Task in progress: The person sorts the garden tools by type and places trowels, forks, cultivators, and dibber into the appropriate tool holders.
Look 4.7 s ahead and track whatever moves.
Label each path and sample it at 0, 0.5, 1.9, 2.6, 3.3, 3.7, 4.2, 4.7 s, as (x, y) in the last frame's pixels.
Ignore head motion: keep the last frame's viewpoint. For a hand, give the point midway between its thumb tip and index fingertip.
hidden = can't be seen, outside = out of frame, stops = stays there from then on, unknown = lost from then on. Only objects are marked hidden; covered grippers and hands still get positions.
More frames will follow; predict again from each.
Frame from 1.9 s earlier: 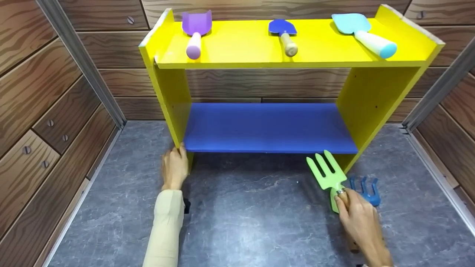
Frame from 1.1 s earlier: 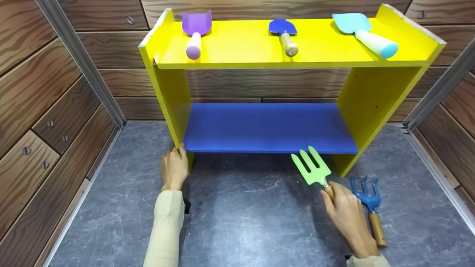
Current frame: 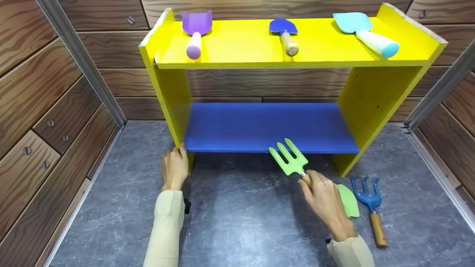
green hand fork with wooden handle: (298, 168) (282, 165) (243, 143) (224, 133) (216, 124) stops
right hand: (308, 180) (296, 176) (258, 154) (231, 157) (218, 147) (218, 146) (229, 146) (240, 155)

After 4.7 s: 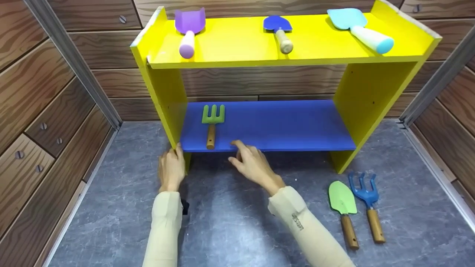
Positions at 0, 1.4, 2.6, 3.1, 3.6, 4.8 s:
right hand: (237, 155) (272, 172) (303, 186) (317, 194) (329, 210) (354, 220)

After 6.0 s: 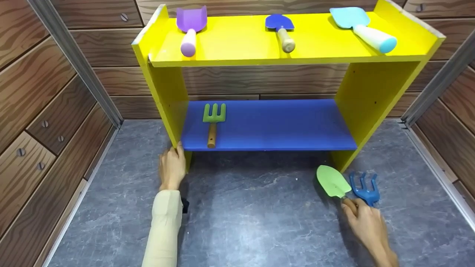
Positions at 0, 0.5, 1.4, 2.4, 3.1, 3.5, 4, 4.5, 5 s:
green trowel with wooden handle: (340, 193) (338, 190) (334, 183) (328, 181) (317, 173) (311, 169) (304, 164) (298, 155) (287, 146)
right hand: (351, 205) (348, 201) (344, 195) (340, 192) (328, 185) (323, 182) (317, 177) (314, 169) (304, 161)

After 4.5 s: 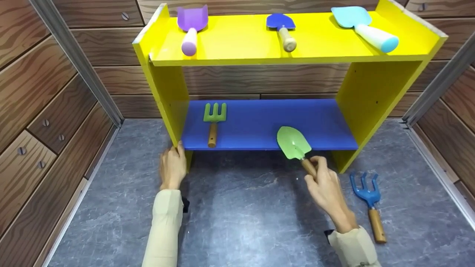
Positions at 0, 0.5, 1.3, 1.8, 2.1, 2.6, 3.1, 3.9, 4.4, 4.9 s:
green trowel with wooden handle: (299, 155) (288, 145) (278, 132) (272, 123) stops
right hand: (315, 169) (305, 161) (292, 151) (283, 142) (280, 140) (282, 141) (290, 148) (305, 159) (312, 166) (318, 172)

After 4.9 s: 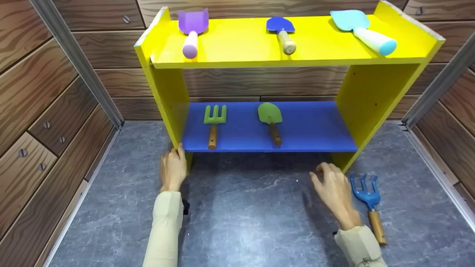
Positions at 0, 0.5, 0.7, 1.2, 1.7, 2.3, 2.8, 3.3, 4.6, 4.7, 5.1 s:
right hand: (318, 174) (327, 181) (330, 183) (338, 191) (346, 195) (355, 201) (363, 205) (369, 209) (376, 209) (375, 209) (371, 207)

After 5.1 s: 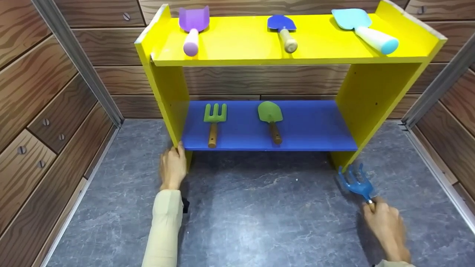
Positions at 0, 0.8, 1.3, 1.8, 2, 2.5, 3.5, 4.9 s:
blue cultivator with wooden handle: (367, 197) (360, 195) (358, 193) (358, 190) (357, 188) (357, 183) (350, 162) (331, 129)
right hand: (370, 206) (364, 203) (363, 201) (361, 198) (362, 197) (361, 192) (358, 177) (348, 157)

